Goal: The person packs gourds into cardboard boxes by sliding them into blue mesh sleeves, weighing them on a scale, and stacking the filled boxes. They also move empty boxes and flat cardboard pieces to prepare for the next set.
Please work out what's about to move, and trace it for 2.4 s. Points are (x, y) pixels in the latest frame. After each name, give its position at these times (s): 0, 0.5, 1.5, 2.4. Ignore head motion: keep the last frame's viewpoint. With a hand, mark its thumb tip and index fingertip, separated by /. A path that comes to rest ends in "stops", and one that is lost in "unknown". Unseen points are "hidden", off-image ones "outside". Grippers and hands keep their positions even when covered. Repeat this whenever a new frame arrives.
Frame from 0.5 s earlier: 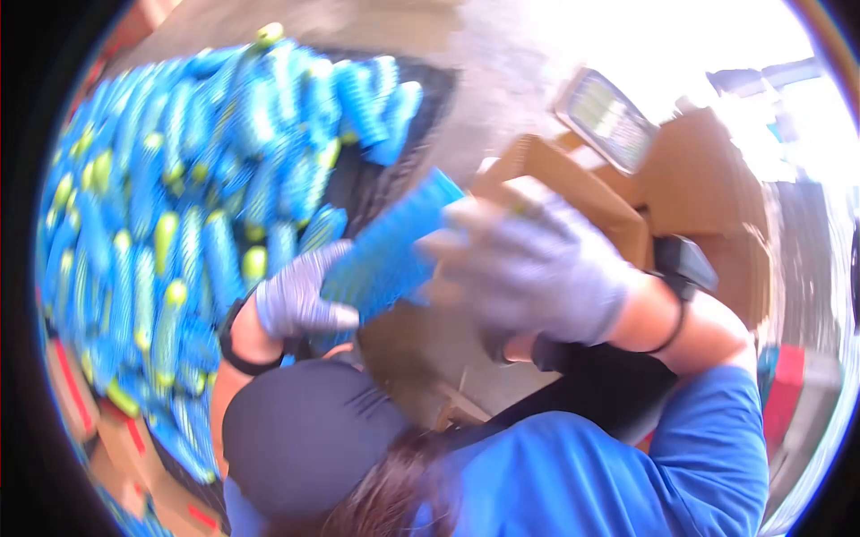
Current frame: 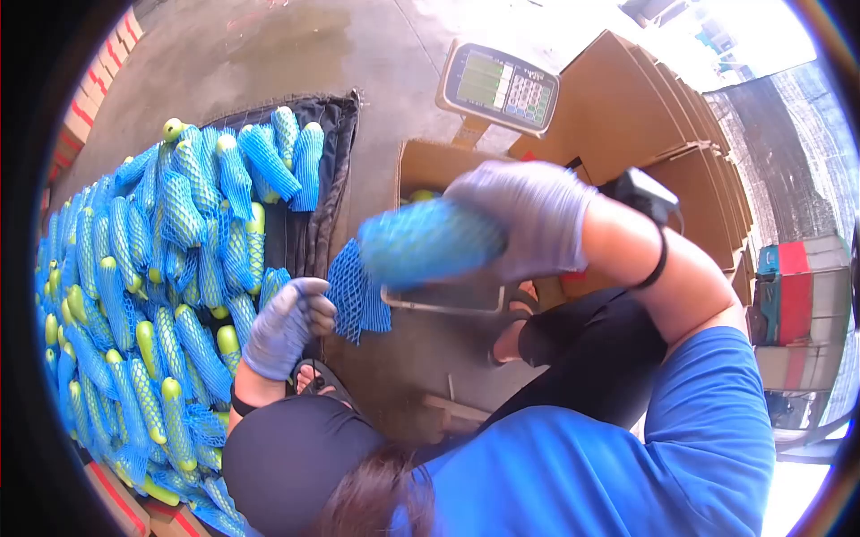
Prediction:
green gourd in blue mesh sleeve: (450, 238) (496, 220) (467, 218) (446, 213)
left hand: (283, 292)/(322, 289) (275, 292)/(295, 291) (260, 293)/(278, 291) (263, 326)/(259, 323)
right hand: (495, 255)/(464, 210) (519, 244)/(504, 209) (512, 227)/(517, 209) (445, 263)/(432, 238)

